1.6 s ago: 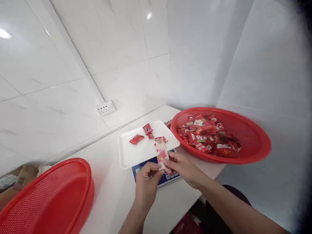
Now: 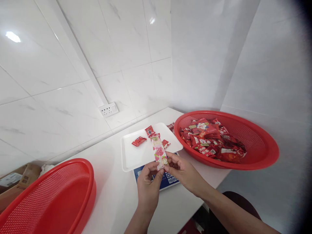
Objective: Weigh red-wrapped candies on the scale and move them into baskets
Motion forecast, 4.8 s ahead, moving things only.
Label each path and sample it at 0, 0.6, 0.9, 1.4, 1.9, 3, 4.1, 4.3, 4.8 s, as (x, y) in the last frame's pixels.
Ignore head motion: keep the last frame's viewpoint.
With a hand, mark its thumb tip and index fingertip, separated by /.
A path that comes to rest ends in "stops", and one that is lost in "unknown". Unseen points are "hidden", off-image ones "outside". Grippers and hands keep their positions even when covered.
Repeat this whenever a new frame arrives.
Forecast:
long pink and white candy: (159, 153) (160, 153) (160, 154) (160, 155) (160, 155) (150, 158) stops
left hand: (163, 169)/(159, 164) (164, 169)/(159, 163) (160, 166)/(157, 162) (158, 166)/(156, 162) (161, 168)/(158, 164) (145, 169)/(144, 165) (148, 191)/(148, 190) (146, 192)/(148, 190) (145, 196)/(147, 195)
right hand: (163, 166)/(157, 155) (163, 166)/(157, 156) (163, 166)/(157, 154) (164, 167)/(157, 155) (163, 168)/(157, 156) (171, 162)/(165, 154) (206, 137)/(205, 139) (199, 132)/(202, 136) (166, 145)/(160, 145)

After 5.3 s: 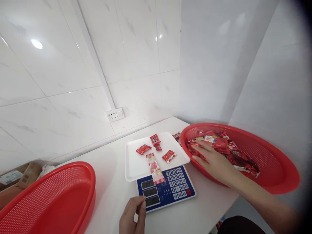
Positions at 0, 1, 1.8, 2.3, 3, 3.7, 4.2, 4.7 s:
long pink and white candy: (155, 168) (155, 168) (150, 178) outside outside hidden hidden hidden
plain red candy: (143, 150) (147, 149) (153, 157) hidden hidden hidden hidden hidden
red candy with white edge: (169, 156) (169, 156) (169, 156) (169, 156) (169, 156) (166, 146) hidden hidden
left hand: (144, 200)/(145, 196) (144, 151)/(148, 143) (151, 161)/(154, 153) unknown
right hand: (193, 155)/(189, 148) (206, 172)/(199, 162) (206, 174)/(199, 162) (206, 174)/(199, 163) (207, 174)/(199, 162) (208, 175)/(200, 162) (207, 176)/(200, 159) (220, 151)/(214, 135)

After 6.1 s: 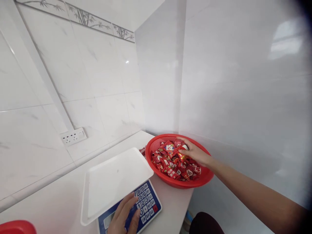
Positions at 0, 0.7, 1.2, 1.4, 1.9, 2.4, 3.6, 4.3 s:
dark red candy with white lettering: hidden (124, 182) (123, 186) (114, 187) stops
red and gold candy packet: (183, 155) (145, 188) (141, 193) (137, 182) (129, 199) (127, 192) (107, 174) (107, 174)
right hand: (178, 150)/(176, 137) (134, 189)/(131, 172) (127, 184)/(129, 183) (132, 179)/(132, 166) (127, 199)/(124, 184) (127, 196)/(125, 189) (186, 167)/(175, 156) (193, 172)/(180, 158)

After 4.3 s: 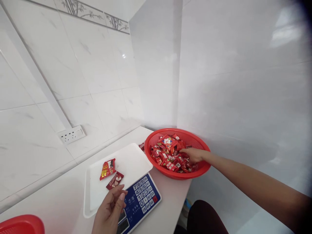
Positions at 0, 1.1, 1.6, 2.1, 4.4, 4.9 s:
dark red candy with white oval label: hidden (114, 187) (98, 191) (97, 184) (101, 185) (101, 185)
red candy with cream label: hidden (135, 169) (132, 169) (126, 170) (134, 171) (134, 171)
left hand: (124, 192)/(123, 186) (113, 188)/(116, 182) (95, 191)/(93, 185) (105, 190)/(104, 183) (118, 194)/(121, 194) (121, 205)/(123, 203)
right hand: (191, 164)/(179, 152) (133, 165)/(134, 162) (128, 164)/(127, 162) (129, 185)/(126, 175) (184, 169)/(178, 164) (179, 148)/(178, 143)

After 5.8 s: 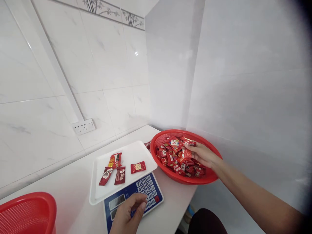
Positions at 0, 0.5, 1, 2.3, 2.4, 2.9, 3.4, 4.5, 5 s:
dark red candy with white oval label: (106, 175) (106, 175) (106, 175) (106, 175) (106, 175) (106, 175) (106, 175) (108, 158) (80, 184)
red and white patterned candy: hidden (147, 184) (126, 185) (115, 180) stops
shiny red candy packet: (187, 153) (154, 174) (173, 156) (151, 224) (151, 227) outside hidden (172, 168) (172, 168)
left hand: (146, 201)/(147, 199) (150, 187)/(145, 178) (120, 192)/(126, 189) outside/(149, 225) outside/(149, 229) outside outside (111, 155)/(108, 156) (112, 158)/(108, 153)
right hand: (183, 145)/(184, 144) (149, 175)/(151, 168) (166, 156)/(169, 152) (144, 230)/outside (144, 232)/outside outside unknown

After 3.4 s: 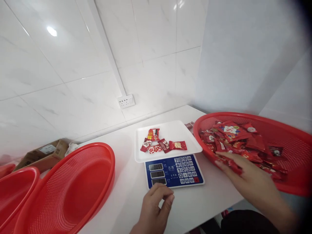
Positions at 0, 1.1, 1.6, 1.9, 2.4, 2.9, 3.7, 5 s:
dark red candy with white lettering: (164, 146) (164, 146) (164, 146) (164, 146) (168, 146) (167, 143) (182, 140) hidden
red and gold candy packet: (153, 135) (153, 135) (151, 132) (114, 142) (100, 174) stops
dark red candy with white oval label: (146, 145) (147, 129) (127, 144) (113, 155) (82, 177) stops
red candy with cream label: (177, 146) (177, 146) (177, 146) (177, 146) (177, 146) (177, 146) (186, 142) (130, 153)
red and white patterned candy: (155, 149) (155, 149) (155, 149) (155, 149) (159, 148) hidden hidden (69, 200)
left hand: (170, 195)/(174, 196) (150, 128)/(147, 129) (151, 131)/(147, 126) (118, 137)/(111, 132) (166, 151)/(166, 141) (162, 146)/(160, 141) (180, 145)/(179, 141) (111, 160)/(114, 150)

